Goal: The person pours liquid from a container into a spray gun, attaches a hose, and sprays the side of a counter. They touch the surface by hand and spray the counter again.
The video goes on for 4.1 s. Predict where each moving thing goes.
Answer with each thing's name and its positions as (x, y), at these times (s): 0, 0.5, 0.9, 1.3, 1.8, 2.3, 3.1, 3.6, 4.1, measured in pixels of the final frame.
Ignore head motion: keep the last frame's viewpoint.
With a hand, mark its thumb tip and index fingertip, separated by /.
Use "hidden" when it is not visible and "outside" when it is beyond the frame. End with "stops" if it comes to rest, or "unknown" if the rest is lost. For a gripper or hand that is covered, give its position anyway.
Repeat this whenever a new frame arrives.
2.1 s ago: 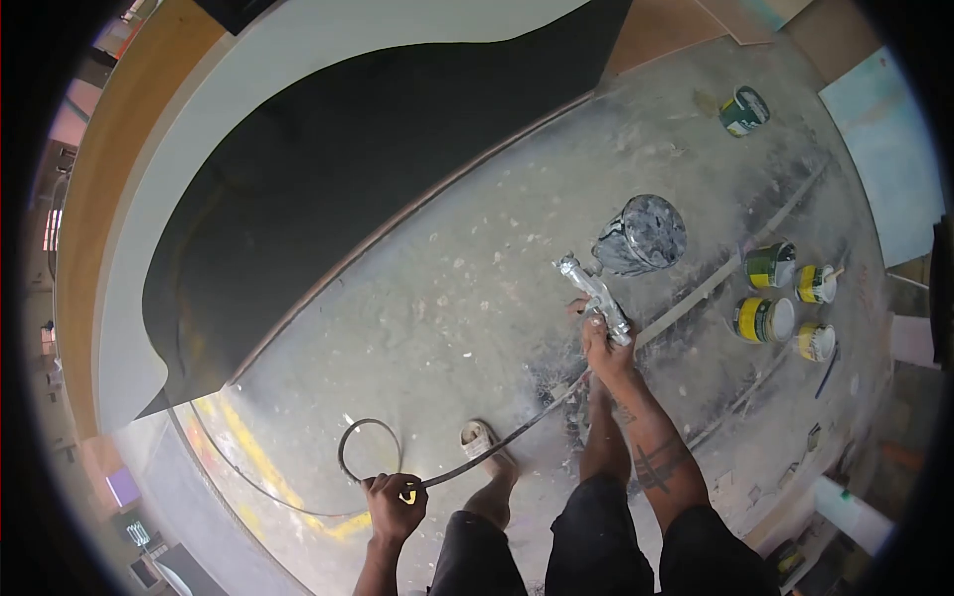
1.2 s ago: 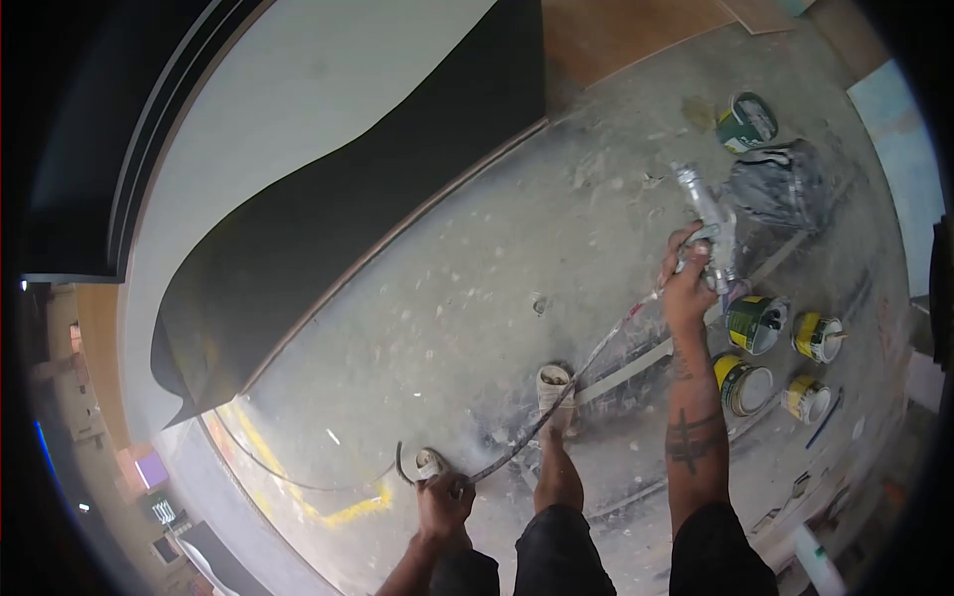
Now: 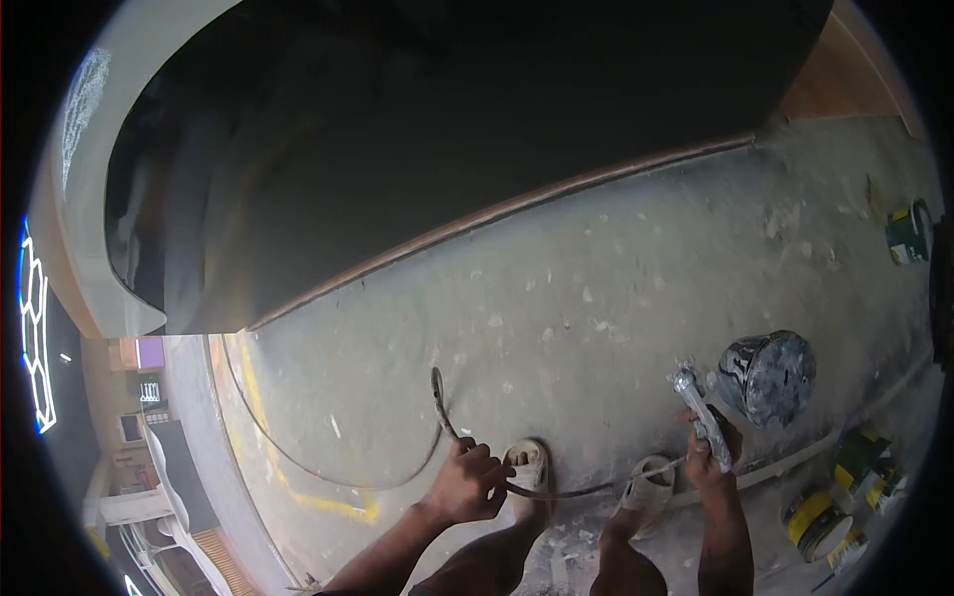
paint-covered spray gun with cup: (704, 410) (728, 367) (740, 372) (775, 393) (778, 408) (775, 416) (808, 419) (787, 427) (804, 415)
air hose: (525, 492) (573, 448) (576, 458) (499, 471) stops
left hand: (498, 484)/(507, 478) (552, 430)/(569, 421) (566, 420)/(577, 409) (501, 264)/(506, 242) (536, 223)/(499, 166) unknown
right hand: (701, 439)/(695, 429) (719, 393)/(714, 387) (733, 397)/(726, 386) (767, 414)/(762, 401) (773, 442)/(754, 416) (765, 451)/(752, 417) (798, 472)/(785, 416) (776, 477)/(765, 419) (794, 470)/(760, 419)

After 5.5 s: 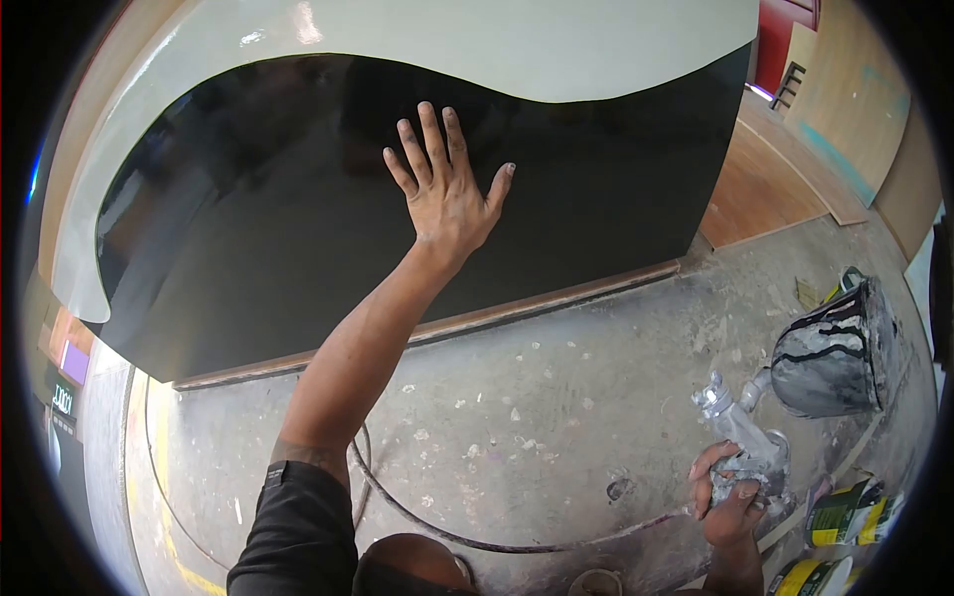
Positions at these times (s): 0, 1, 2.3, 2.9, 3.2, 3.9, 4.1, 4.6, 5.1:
paint-covered spray gun with cup: (750, 435) (792, 397) (755, 440) (754, 437) (756, 438) (751, 442) (748, 440) (754, 443) (743, 441)
right hand: (752, 489)/(708, 453) (803, 447)/(759, 414) (755, 497)/(722, 448) (755, 491)/(720, 446) (761, 491)/(728, 447) (748, 497)/(714, 451) (749, 493)/(716, 450) (756, 495)/(725, 451) (745, 492)/(711, 452)

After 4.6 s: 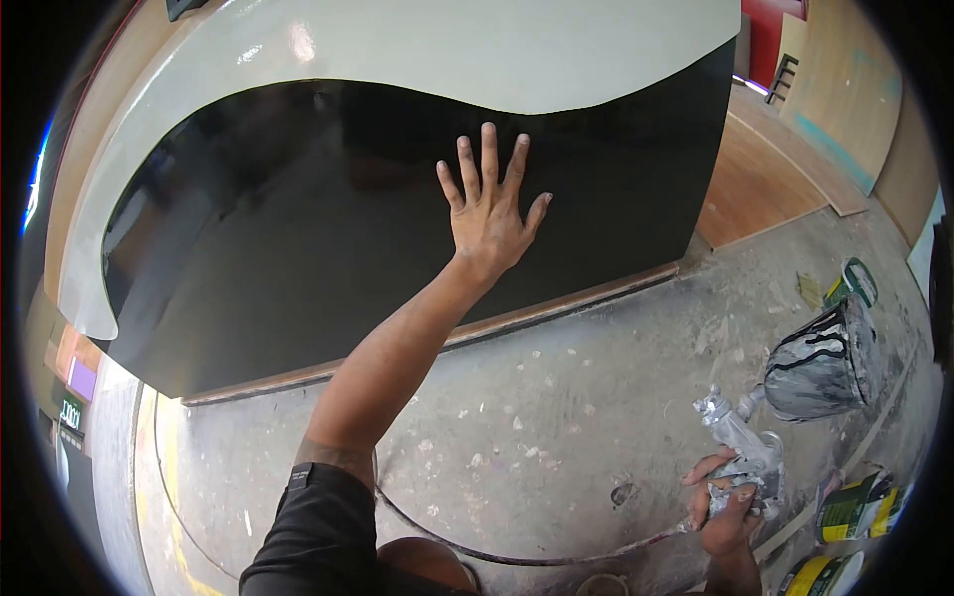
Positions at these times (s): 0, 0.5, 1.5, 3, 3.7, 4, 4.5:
paint-covered spray gun with cup: (747, 438) (734, 436) (754, 445) (795, 391) (612, 449) (333, 511) (153, 475)
air hose: (410, 521) (410, 521) (410, 521) (445, 546) outside outside (165, 589)
left hand: (545, 198)/(515, 138) (536, 194)/(509, 138) (527, 455)/(518, 436) (393, 523)/(371, 498) outside/(288, 584) outside/(235, 593) outside
right hand: (749, 491)/(718, 447) (736, 487)/(704, 449) (760, 497)/(731, 460) (790, 422)/(773, 403) (603, 494)/(590, 483) (340, 542)/(352, 530) (158, 491)/(168, 489)

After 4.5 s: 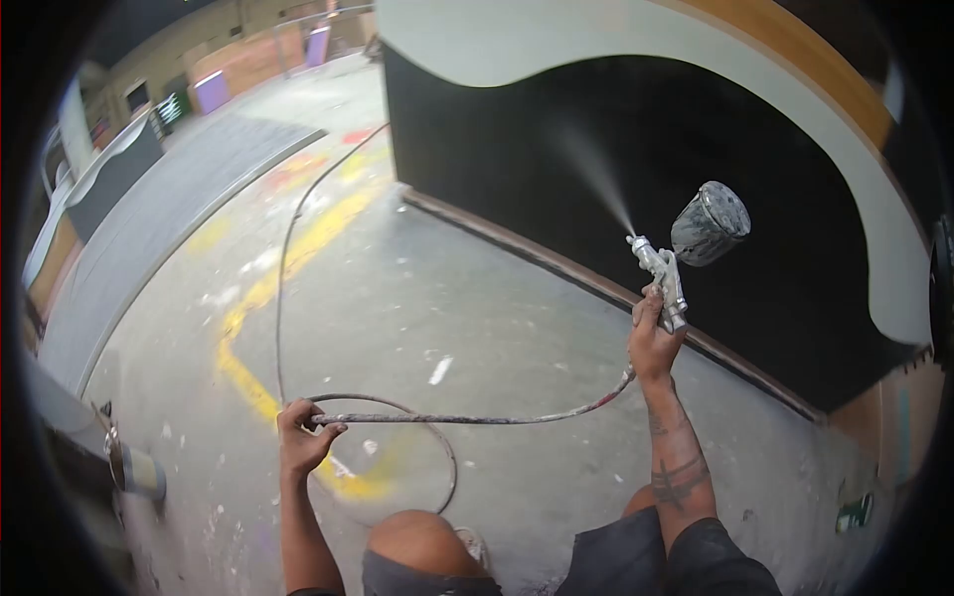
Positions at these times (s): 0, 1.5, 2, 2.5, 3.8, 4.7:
paint-covered spray gun with cup: (662, 271) (670, 281) (792, 390) (847, 426) (591, 262) (370, 195)
air hose: (373, 419) (456, 412) (650, 442) (758, 452) (323, 344) (258, 311)
left hand: (346, 429)/(321, 428) (418, 416)/(383, 419) (605, 438)/(585, 423) (725, 451)/(714, 440) (302, 345)/(304, 340) (238, 325)/(240, 329)
right hand: (652, 291)/(643, 294) (660, 301)/(658, 295) (784, 406)/(777, 407) (839, 430)/(832, 431) (578, 279)/(574, 284) (362, 208)/(372, 205)

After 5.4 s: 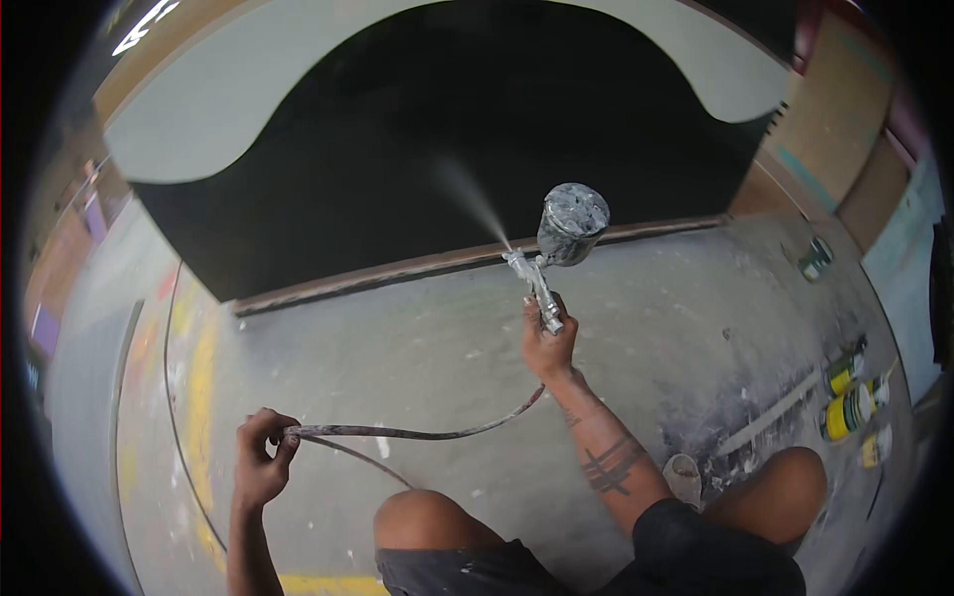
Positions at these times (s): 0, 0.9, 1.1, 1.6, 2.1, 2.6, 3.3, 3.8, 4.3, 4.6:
paint-covered spray gun with cup: (534, 277) (796, 239) (781, 245) (617, 279) (308, 336) (219, 342) (591, 277) (751, 252) (778, 252) (704, 275)
air hose: (340, 431) (694, 319) (666, 324) (370, 438) (228, 527) (222, 517) (401, 443) (625, 345) (643, 349) (511, 403)
left hand: (296, 439)/(294, 434) (682, 331)/(679, 322) (650, 335)/(648, 327) (314, 451)/(319, 438) (217, 542)/(214, 536) (195, 537)/(195, 534) (354, 454)/(363, 442) (595, 352)/(601, 341) (614, 371)/(621, 350) (461, 416)/(479, 401)
right hand: (527, 301)/(533, 301) (789, 238)/(784, 242) (776, 244)/(768, 248) (608, 297)/(600, 311) (311, 362)/(320, 363) (222, 363)/(226, 353) (585, 299)/(584, 304) (743, 258)/(736, 265) (772, 250)/(766, 255) (697, 279)/(687, 288)

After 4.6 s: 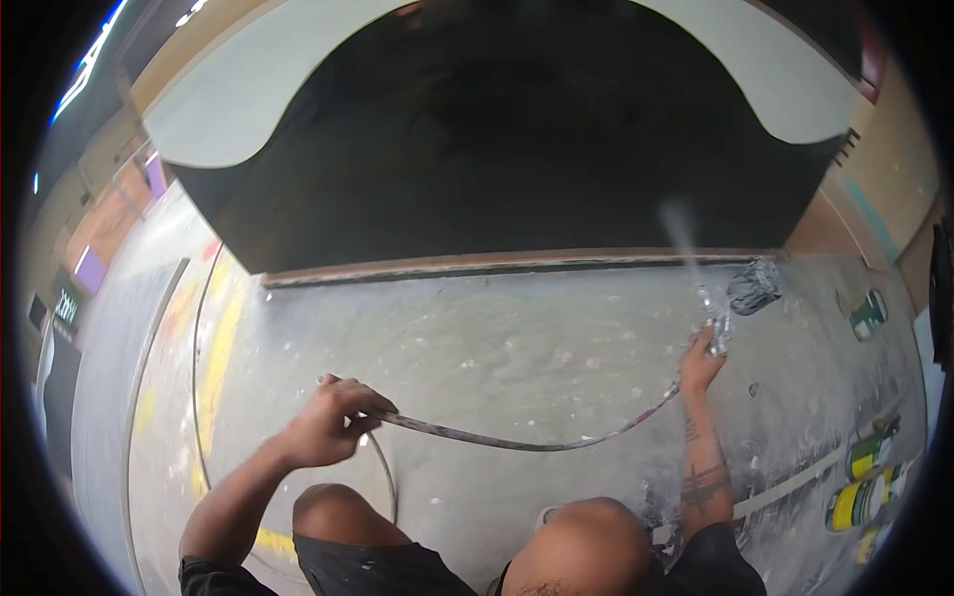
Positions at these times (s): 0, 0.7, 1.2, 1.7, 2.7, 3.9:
paint-covered spray gun with cup: (718, 320) (290, 302) (425, 295) (752, 286) (594, 322) (669, 331)
air hose: (425, 426) (246, 461) (287, 440) (534, 391) (359, 461) (407, 451)
left hand: (372, 425)/(391, 416) (205, 478)/(204, 472) (243, 437)/(246, 429) (483, 393)/(501, 382) (310, 455)/(325, 447) (360, 435)/(376, 434)
right hand: (709, 325)/(697, 332) (301, 341)/(291, 325) (420, 318)/(424, 313) (744, 290)/(736, 300) (583, 339)/(578, 352) (659, 350)/(649, 342)

